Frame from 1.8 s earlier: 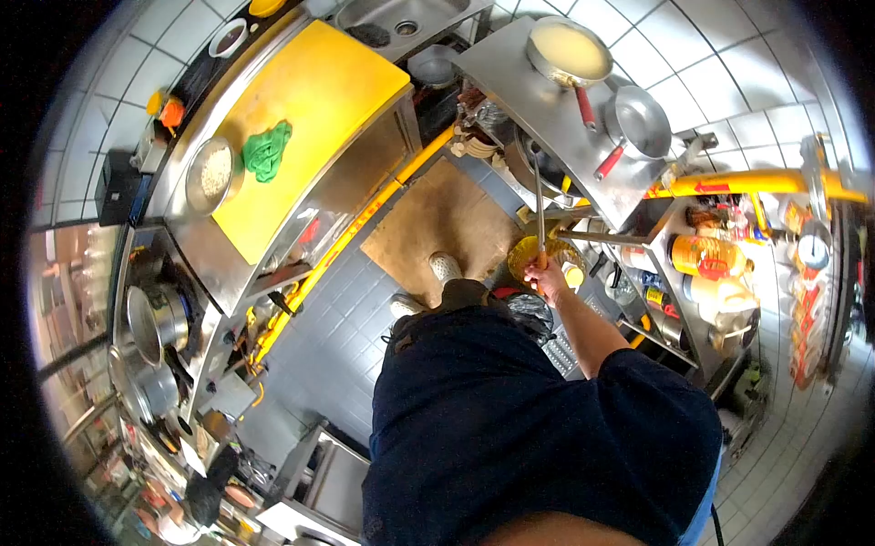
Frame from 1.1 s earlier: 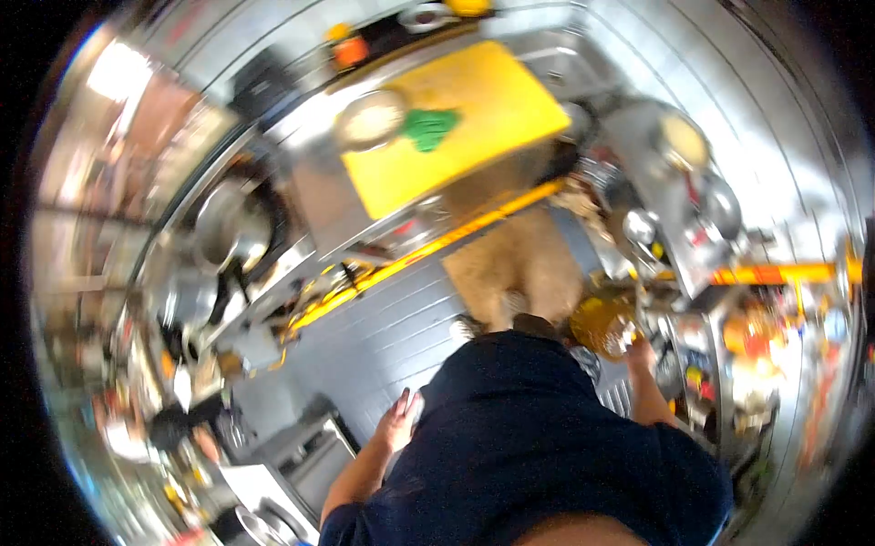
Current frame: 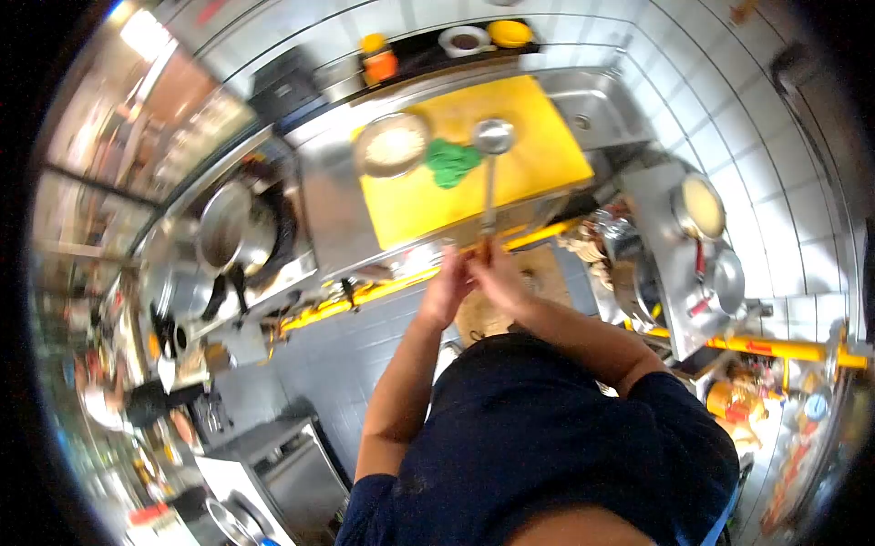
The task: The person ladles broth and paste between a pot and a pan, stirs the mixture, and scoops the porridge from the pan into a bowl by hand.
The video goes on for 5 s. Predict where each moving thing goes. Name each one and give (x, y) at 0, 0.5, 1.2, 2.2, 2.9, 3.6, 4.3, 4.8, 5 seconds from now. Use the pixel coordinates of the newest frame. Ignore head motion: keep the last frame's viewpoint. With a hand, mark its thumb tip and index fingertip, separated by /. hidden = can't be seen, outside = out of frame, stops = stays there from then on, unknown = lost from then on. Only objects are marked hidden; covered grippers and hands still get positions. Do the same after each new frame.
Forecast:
long steel ladle with wooden grip: (491, 187) (520, 169) (512, 164) (512, 151) (518, 149) (528, 142) (525, 142) stops
red-handled saucepan of yellow paste: (700, 207) (700, 207) (699, 208) (697, 206) (662, 149) (628, 112) (619, 105) stops
left hand: (447, 247)/(479, 251) (519, 230)/(520, 220) (508, 205)/(505, 197) (507, 193)/(507, 184) (524, 191)/(522, 182) (545, 183)/(538, 176) stops
right hand: (474, 259)/(478, 247) (704, 200)/(724, 203) (699, 231)/(690, 234) (690, 225)/(686, 228) (665, 170)/(659, 172) (637, 131)/(636, 133) (630, 121)/(628, 123) stops

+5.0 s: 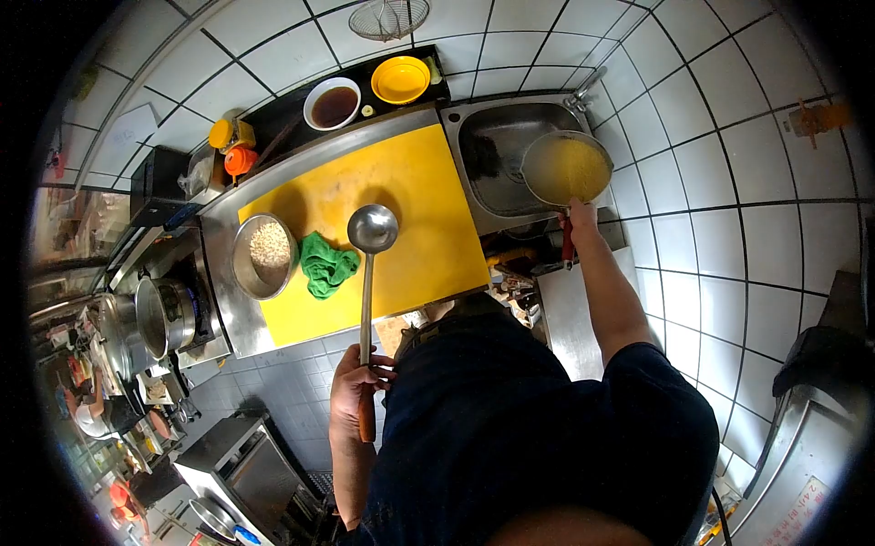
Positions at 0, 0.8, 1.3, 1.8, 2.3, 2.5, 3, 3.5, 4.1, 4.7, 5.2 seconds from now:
long steel ladle with wooden grip: (366, 304) (367, 309) (338, 314) (265, 364) (284, 359) stops
red-handled saucepan of yellow paste: (566, 169) (567, 171) (568, 171) (565, 173) (567, 173) (568, 173) (571, 173) (577, 174) (580, 176) stops
left hand: (371, 379)/(376, 352) (376, 380)/(375, 352) (365, 401)/(353, 371) (316, 404)/(296, 389) (316, 383)/(306, 371) (318, 384)/(307, 372) (319, 386)/(307, 373) (320, 388)/(310, 376) stops
right hand: (570, 199)/(571, 201) (574, 198)/(572, 200) (575, 197)/(573, 198) (575, 191)/(571, 197) (577, 198)/(575, 201) (579, 197)/(578, 200) (579, 195)/(580, 199) (581, 193)/(580, 198) (585, 193)/(583, 198) stops

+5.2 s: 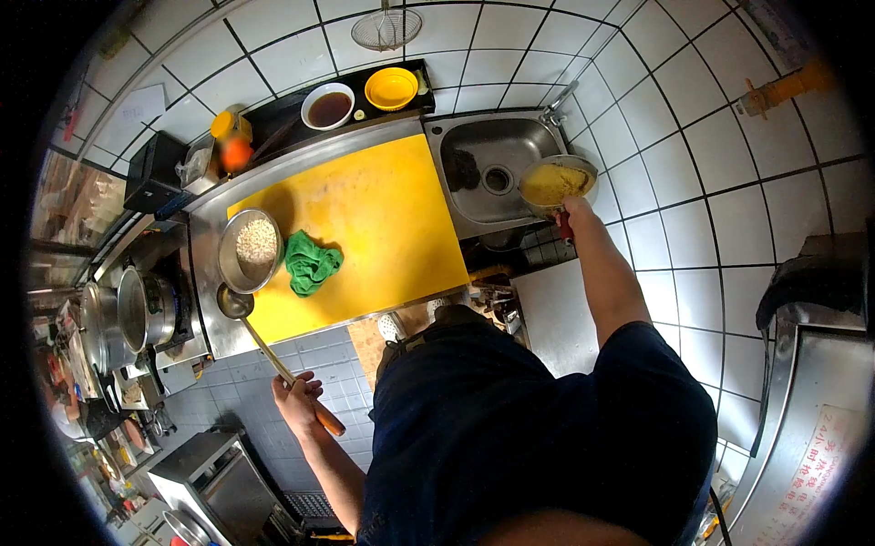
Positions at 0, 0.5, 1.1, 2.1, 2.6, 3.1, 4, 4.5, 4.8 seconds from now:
long steel ladle with wooden grip: (267, 351) (265, 351) (262, 346) (238, 386) (250, 467) (240, 470) (155, 339) stops
red-handled saucepan of yellow paste: (559, 184) (556, 182) (558, 182) (381, 261) (225, 350) (202, 293) (187, 272) stops
left hand: (302, 383)/(292, 371) (301, 384)/(291, 371) (292, 374)/(286, 361) (279, 419)/(259, 403) (285, 496)/(276, 488) (274, 502)/(271, 497) (174, 392)/(159, 371) (168, 398)/(156, 375) (167, 395)/(155, 372)
right hand: (564, 196)/(561, 203) (563, 196)/(559, 203) (568, 215)/(563, 218) (425, 297)/(428, 296) (253, 381)/(258, 387) (210, 317)/(214, 324) (207, 326)/(212, 318) stops

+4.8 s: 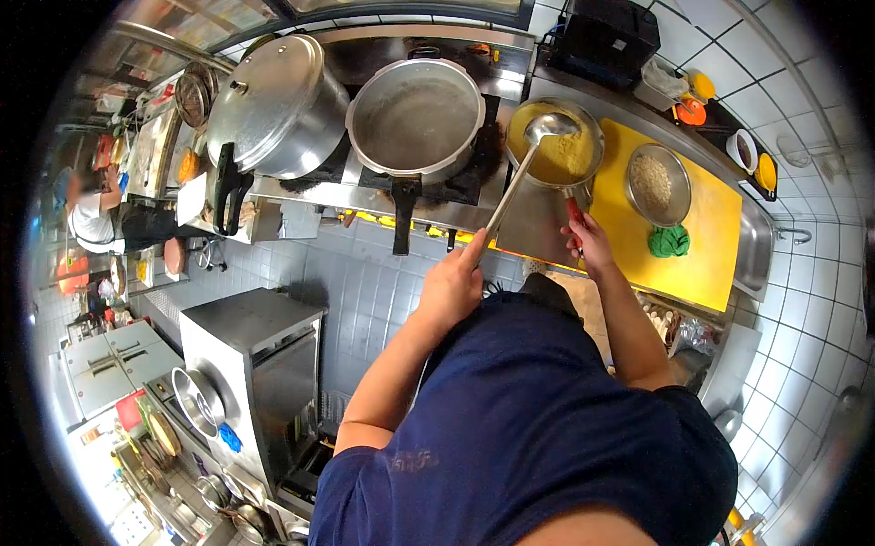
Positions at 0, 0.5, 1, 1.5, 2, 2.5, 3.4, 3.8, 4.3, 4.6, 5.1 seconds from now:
long steel ladle with wooden grip: (510, 191) (525, 173) (542, 198) (557, 211) (552, 207) (500, 176) (431, 183) stops
left hand: (475, 272)/(481, 230) (497, 241)/(506, 202) (540, 250)/(524, 222) (537, 239)/(539, 227) (533, 239)/(537, 225) (471, 250)/(485, 217) (423, 212)/(430, 202) stops
right hand: (572, 221)/(570, 216) (577, 235)/(572, 231) (576, 234)/(572, 231) (577, 235)/(573, 229) (578, 235)/(573, 230) (578, 234)/(574, 232) (599, 243)/(597, 231) (599, 246)/(599, 233) (598, 250)/(599, 240) stops

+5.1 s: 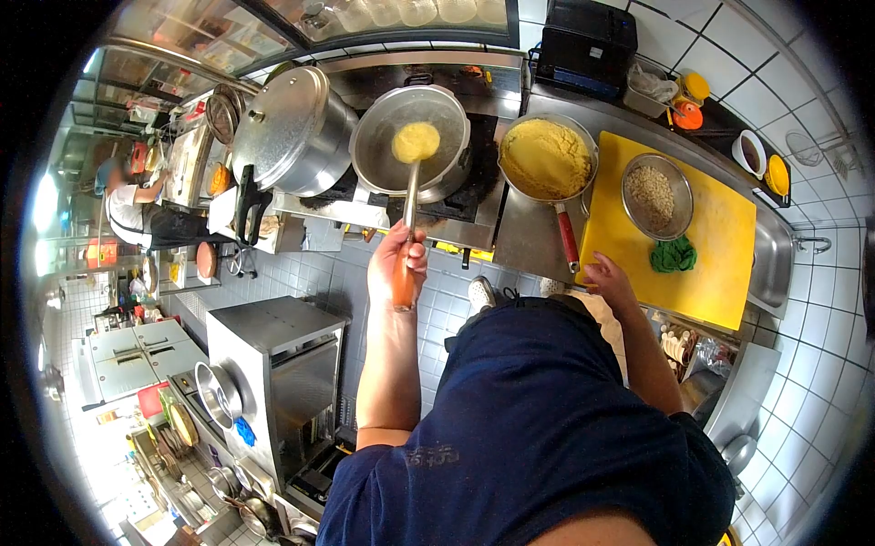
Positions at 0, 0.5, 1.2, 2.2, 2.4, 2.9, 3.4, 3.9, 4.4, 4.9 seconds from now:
long steel ladle with wooden grip: (412, 202) (396, 202) (395, 195) (540, 207) (543, 213) (531, 223) (525, 223) (469, 202) (398, 205) (397, 191)
left hand: (404, 230)/(412, 218) (406, 238)/(394, 218) (417, 269)/(398, 237) (528, 248)/(527, 217) (530, 252)/(531, 228) (500, 250)/(513, 241) (501, 255)/(509, 243) (439, 255)/(455, 228) (393, 234)/(394, 222) (395, 224)/(396, 203)
right hand: (588, 266)/(592, 256) (591, 266)/(595, 256) (570, 248)/(569, 240) (570, 245)/(567, 244) (571, 245)/(567, 244) (570, 245)/(566, 240) (569, 247)/(567, 243) (593, 247)/(585, 248) (599, 261)/(596, 252) (607, 259)/(600, 253)

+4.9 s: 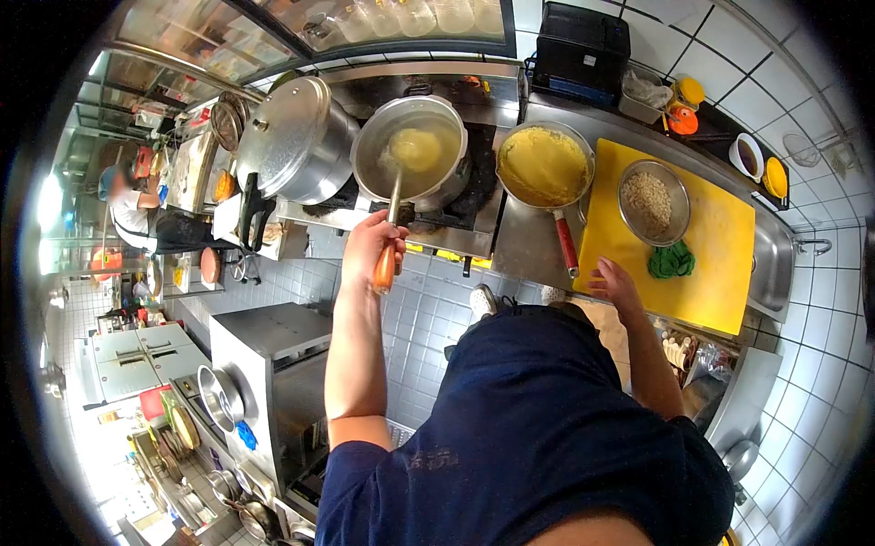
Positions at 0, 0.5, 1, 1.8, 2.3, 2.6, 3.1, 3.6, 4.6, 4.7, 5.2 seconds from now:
long steel ladle with wooden grip: (395, 199) (391, 194) (369, 209) (388, 174) (361, 199) (364, 171) (389, 189) (357, 183) (391, 209) (385, 205) (373, 216)
left hand: (393, 232)/(394, 211) (380, 221)/(393, 208) (323, 247)/(343, 220) (361, 213)/(372, 190) (310, 228)/(334, 207) (330, 203)/(338, 195) (354, 226)/(373, 196) (321, 212)/(329, 206) (370, 237)/(380, 226) (367, 244)/(376, 230) (386, 295)/(369, 260)
right hand: (603, 266)/(597, 259) (606, 266)/(600, 262) (601, 263)/(597, 259) (603, 263)/(600, 260) (598, 264)/(596, 259) (600, 268)/(599, 262) (593, 265)/(593, 259) (597, 270)/(597, 264) (595, 264)/(597, 256) (592, 263)/(595, 255) (566, 246)/(562, 249)

